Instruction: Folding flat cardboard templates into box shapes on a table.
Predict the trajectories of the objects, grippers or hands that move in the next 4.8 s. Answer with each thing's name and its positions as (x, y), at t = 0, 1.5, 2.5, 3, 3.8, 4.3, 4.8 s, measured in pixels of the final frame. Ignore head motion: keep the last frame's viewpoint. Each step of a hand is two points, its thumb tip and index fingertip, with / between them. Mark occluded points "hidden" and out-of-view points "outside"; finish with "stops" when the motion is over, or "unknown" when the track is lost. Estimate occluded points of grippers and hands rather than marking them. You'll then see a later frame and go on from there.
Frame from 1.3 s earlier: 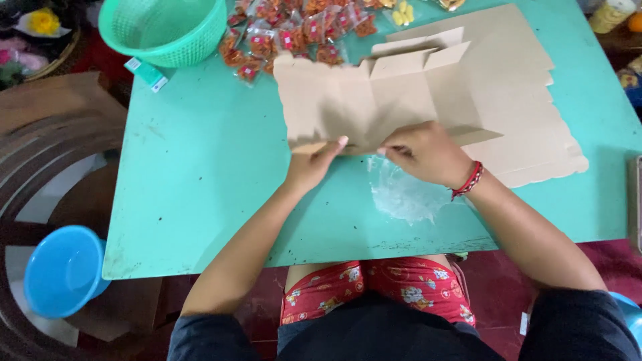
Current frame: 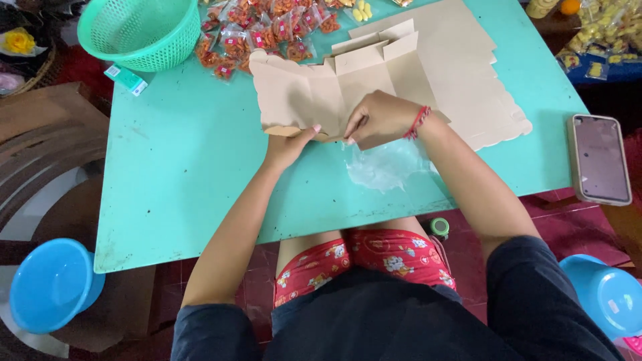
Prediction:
brown cardboard box template: (346, 97) (339, 98) (329, 92) (310, 93) (359, 47) (340, 72) (340, 104)
brown cardboard box template: hidden hidden (329, 120) (305, 123) (255, 101) stops
left hand: (320, 128)/(309, 139) (318, 127)/(308, 129) (295, 122)/(277, 105) (282, 111)/(234, 99) (318, 45)/(309, 20) (290, 54)/(274, 29) (301, 84)/(295, 69)
right hand: (349, 145)/(343, 138) (342, 117)/(333, 117) (349, 96)/(343, 103) (354, 82)/(350, 91) (325, 109)/(320, 99) (380, 25)/outside (371, 51)/(365, 28)

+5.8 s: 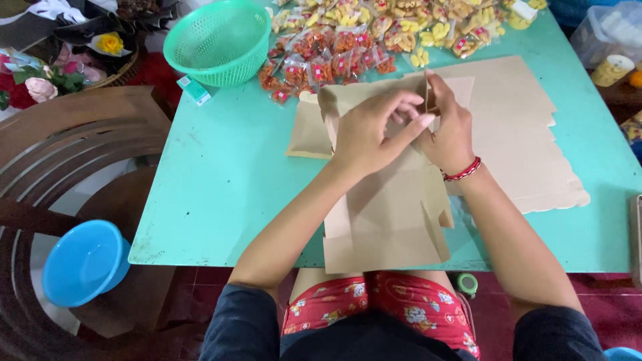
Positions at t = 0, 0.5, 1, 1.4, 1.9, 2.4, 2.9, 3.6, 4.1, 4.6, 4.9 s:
left hand: (426, 120)/(422, 101) (418, 98)/(413, 98) (403, 96)/(407, 101) (394, 95)/(403, 87) (399, 105)/(405, 95) (408, 105)/(408, 98) (408, 110)/(404, 101) stops
right hand: (414, 107)/(432, 72) (417, 109)/(423, 84) (416, 106)/(415, 91) (421, 99)/(424, 96) (428, 96)/(427, 95) (429, 94)/(429, 95) (423, 98)/(422, 99) (421, 99)/(424, 105) (420, 102)/(423, 108) (414, 106)/(417, 111) (413, 105)/(415, 108)

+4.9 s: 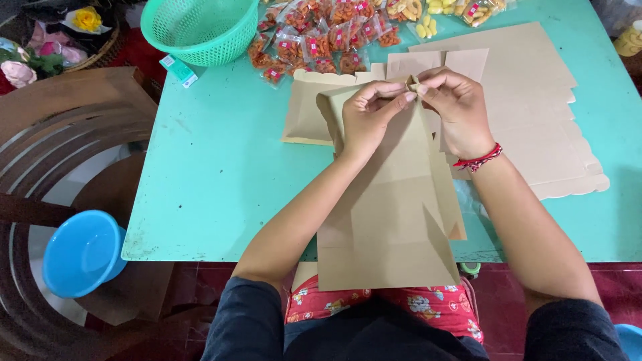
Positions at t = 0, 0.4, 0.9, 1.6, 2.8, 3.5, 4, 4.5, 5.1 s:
brown cardboard box template: (388, 183) (391, 184) (393, 184) (393, 182) (396, 185) (399, 190) (401, 193) (400, 180) (403, 184)
left hand: (414, 94)/(404, 84) (404, 92)/(409, 87) (412, 98)/(406, 89) (401, 93)/(403, 83) (416, 111)/(406, 83) (423, 132)/(411, 82) (441, 139)/(450, 85) (386, 104)/(364, 52) (369, 122)/(342, 79)
right hand: (418, 86)/(420, 90) (426, 78)/(428, 85) (423, 80)/(424, 88) (427, 79)/(427, 83) (427, 85)/(418, 80) (429, 88)/(419, 80) (426, 80)/(431, 64) (434, 77)/(434, 66) (432, 78)/(421, 75)

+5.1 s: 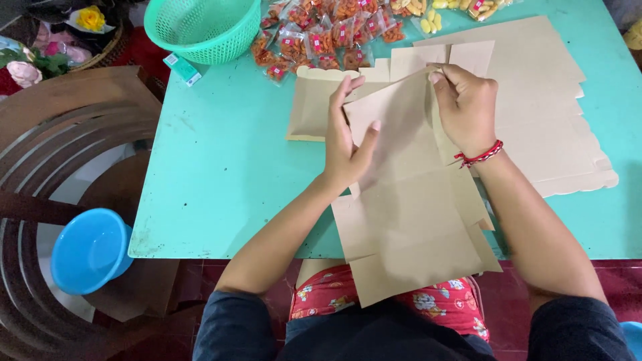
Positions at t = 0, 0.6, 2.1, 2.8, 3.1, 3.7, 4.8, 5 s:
brown cardboard box template: (409, 183) (416, 183) (415, 186) (399, 183) (406, 194) (407, 195) (406, 201) (405, 200)
left hand: (375, 119)/(347, 76) (376, 127)/(361, 82) (367, 118)/(359, 80) (341, 98)/(340, 63) (369, 133)/(363, 95) (371, 107)/(367, 105) stops
right hand: (438, 74)/(427, 71) (449, 78)/(444, 86) (441, 76)/(447, 93) (415, 101)/(433, 50) (390, 114)/(388, 98) (389, 101)/(380, 102) (380, 115)/(383, 101) (379, 112)/(382, 100)

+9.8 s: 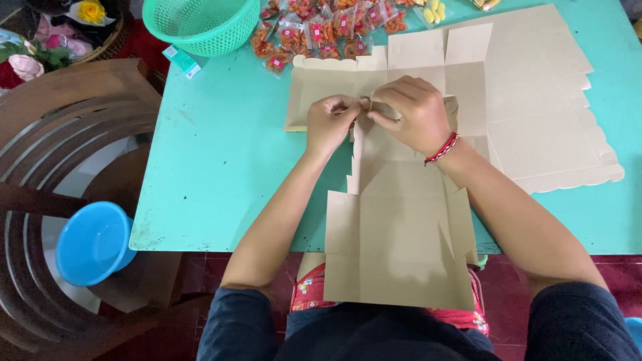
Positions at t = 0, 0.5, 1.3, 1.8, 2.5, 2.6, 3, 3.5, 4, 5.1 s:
brown cardboard box template: (401, 198) (399, 199) (405, 204) (402, 203) (399, 203) (397, 203) (393, 204) (390, 204) (390, 205) (385, 201)
right hand: (370, 106)/(374, 102) (381, 107)/(380, 102) (387, 105)/(383, 101) (385, 105)/(384, 102) (378, 110)/(383, 100) (377, 109)/(383, 99) (381, 102)/(381, 100) (377, 107)/(379, 101) (377, 109)/(378, 103) (386, 112)/(375, 96)

